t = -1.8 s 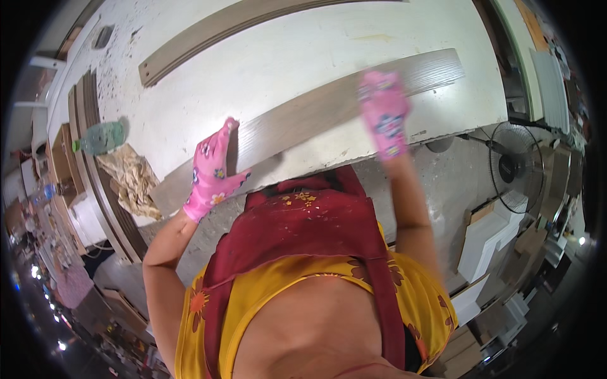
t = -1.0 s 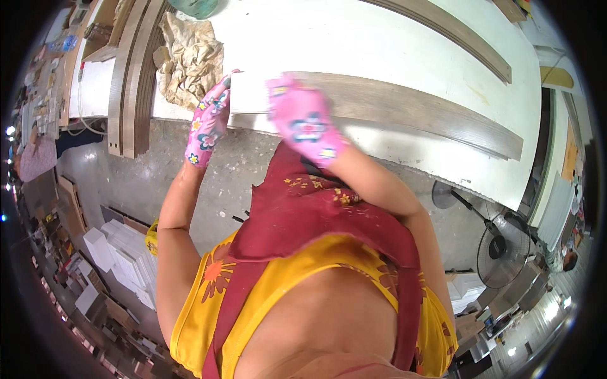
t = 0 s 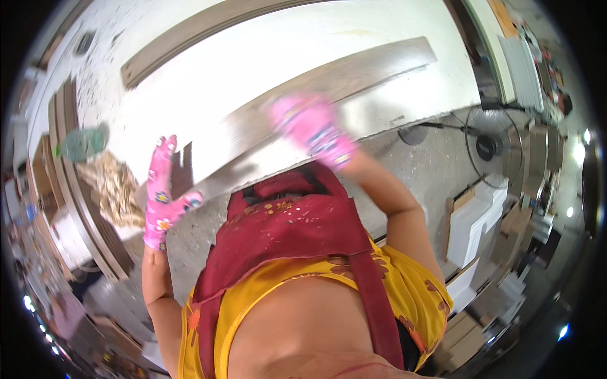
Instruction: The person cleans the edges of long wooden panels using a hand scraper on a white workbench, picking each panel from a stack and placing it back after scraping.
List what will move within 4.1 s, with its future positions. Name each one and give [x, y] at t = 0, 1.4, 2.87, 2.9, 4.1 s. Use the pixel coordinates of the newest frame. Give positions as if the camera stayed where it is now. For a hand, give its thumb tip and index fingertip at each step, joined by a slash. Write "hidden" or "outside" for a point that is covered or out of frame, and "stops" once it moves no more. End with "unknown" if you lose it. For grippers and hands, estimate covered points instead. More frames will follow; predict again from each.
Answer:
long grey-brown wooden panel: [289, 99] [312, 84] [257, 2] [258, 1] [262, 0]
left hand: [204, 192]/[172, 139] [209, 132]/[214, 113] [196, 42]/[209, 4] [196, 41]/[209, 4] [233, 21]/outside
right hand: [288, 119]/[285, 108] [408, 101]/[411, 98] stops

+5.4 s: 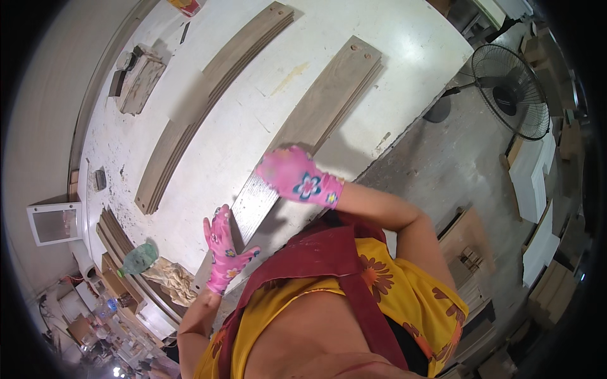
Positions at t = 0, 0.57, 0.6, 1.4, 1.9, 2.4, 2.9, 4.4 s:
long grey-brown wooden panel: [289, 147] [287, 150] [286, 154] [281, 177] [274, 181] [265, 185] [259, 188] [269, 168]
small metal hand scraper: hidden [360, 43] [359, 42] hidden hidden [205, 284] hidden [197, 281]
left hand: [257, 245]/[228, 211] [251, 244]/[227, 216] [251, 244]/[228, 215] [199, 290]/[195, 281] [222, 293]/[193, 275] [219, 291]/[191, 272] [221, 290]/[191, 275] [220, 289]/[193, 270]
right hand: [275, 170]/[274, 167] [368, 49]/[367, 45] [366, 52]/[366, 48] [263, 195]/[258, 192] [290, 169]/[291, 160] [213, 280]/[213, 278] [248, 197]/[244, 183] [202, 276]/[198, 280]

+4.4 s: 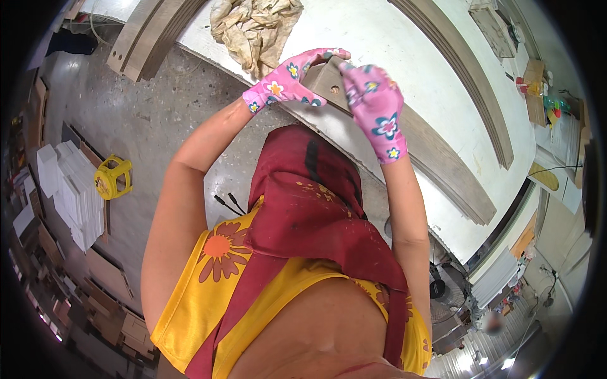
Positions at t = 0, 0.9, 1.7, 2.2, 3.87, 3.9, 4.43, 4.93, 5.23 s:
long grey-brown wooden panel: [417, 137] [424, 145] [446, 166] [452, 164] [445, 169] [446, 168] [427, 152] [415, 141] [401, 130]
small metal hand scraper: [336, 64] [477, 196] [484, 223] [450, 219] [491, 221] [489, 216] hidden hidden hidden
left hand: [326, 106]/[347, 56] [325, 107]/[339, 48] [384, 149]/[428, 119] [415, 141]/[456, 127] [401, 149]/[442, 141] [400, 150]/[442, 141] [366, 122]/[404, 75] [320, 102]/[354, 48] [303, 89]/[311, 42]
right hand: [351, 79]/[343, 69] [473, 195]/[475, 194] [482, 226]/[482, 226] [448, 222]/[449, 221] [487, 224]/[487, 222] [486, 220]/[486, 218] [467, 197]/[468, 194] [380, 131]/[379, 123] [441, 159]/[438, 157]

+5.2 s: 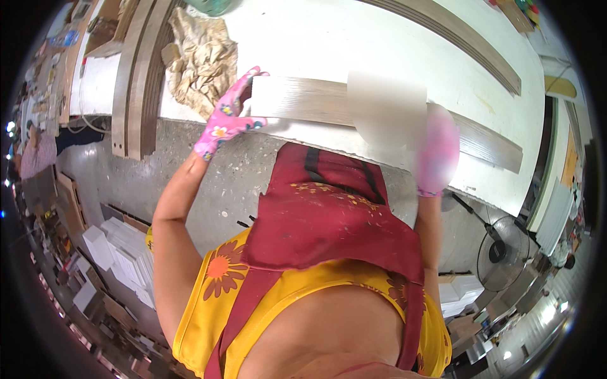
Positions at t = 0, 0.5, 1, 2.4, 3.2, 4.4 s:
long grey-brown wooden panel: [379, 107] [397, 114] [419, 117] [458, 130] [447, 80] [446, 17]
small metal hand scraper: hidden hidden [489, 119] [526, 172] [484, 179] [484, 180]
left hand: [261, 114]/[254, 70] [264, 116]/[260, 72] [258, 121]/[247, 69] [360, 128]/[395, 94] [389, 52]/[385, 45] outside
right hand: [431, 118]/[428, 117] [261, 121]/[263, 113] [484, 131]/[485, 127] [526, 173]/[523, 171] [481, 183]/[484, 182] [482, 184]/[484, 183]

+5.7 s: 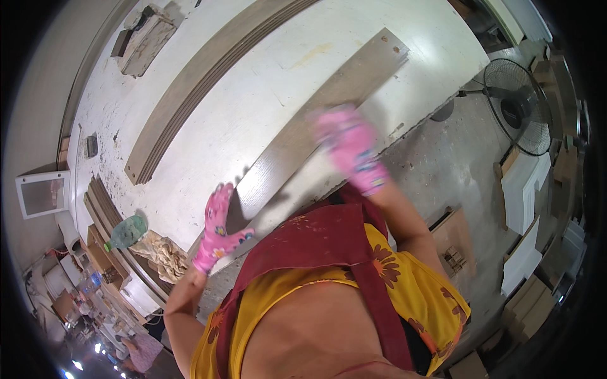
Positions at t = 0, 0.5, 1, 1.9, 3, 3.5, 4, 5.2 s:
long grey-brown wooden panel: [289, 147] [301, 135] [276, 162] [237, 207] [237, 207] [247, 197] [264, 177] [286, 129]
small metal hand scraper: [311, 116] [416, 25] [253, 162] [210, 210] [193, 255] [253, 161] [356, 41] [405, 86]
left hand: [255, 229]/[229, 184] [244, 226]/[225, 198] [246, 228]/[214, 200] [208, 276]/[196, 256] [215, 261]/[201, 250] [213, 267]/[189, 264] [249, 251]/[216, 220] [228, 216]/[238, 192]
right hand: [326, 128]/[321, 122] [415, 31]/[415, 29] [273, 162]/[274, 158] [225, 225]/[225, 218] [205, 255]/[201, 256] [235, 217]/[231, 211] [366, 60]/[368, 55] [407, 92]/[410, 88]

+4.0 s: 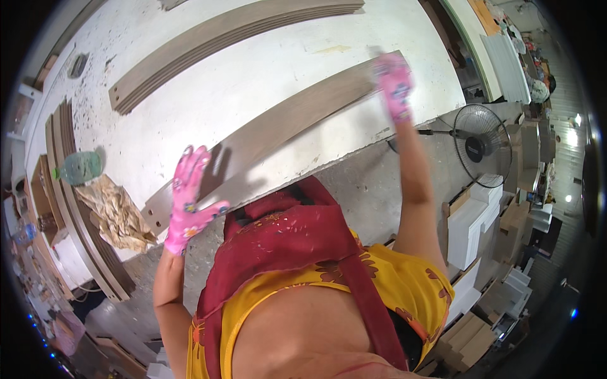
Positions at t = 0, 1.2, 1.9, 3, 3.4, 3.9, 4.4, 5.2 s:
long grey-brown wooden panel: [275, 125] [272, 115] [266, 129] [266, 129] [284, 119] [293, 107] [273, 112] [272, 133]
small metal hand scraper: [376, 51] [393, 104] [251, 113] [305, 86] hidden hidden hidden [339, 64]
left hand: [230, 205]/[208, 156] [218, 160]/[229, 145] [235, 167]/[227, 126] [145, 229]/[116, 214] [169, 232]/[149, 221] [168, 225]/[152, 215] [168, 226]/[156, 216] [151, 228]/[143, 220]
right hand: [379, 67]/[379, 66] [394, 109]/[397, 107] [267, 132]/[267, 119] [303, 104]/[307, 107] [182, 207]/[186, 204] [192, 177]/[189, 177] [167, 220]/[165, 217] [341, 80]/[346, 74]

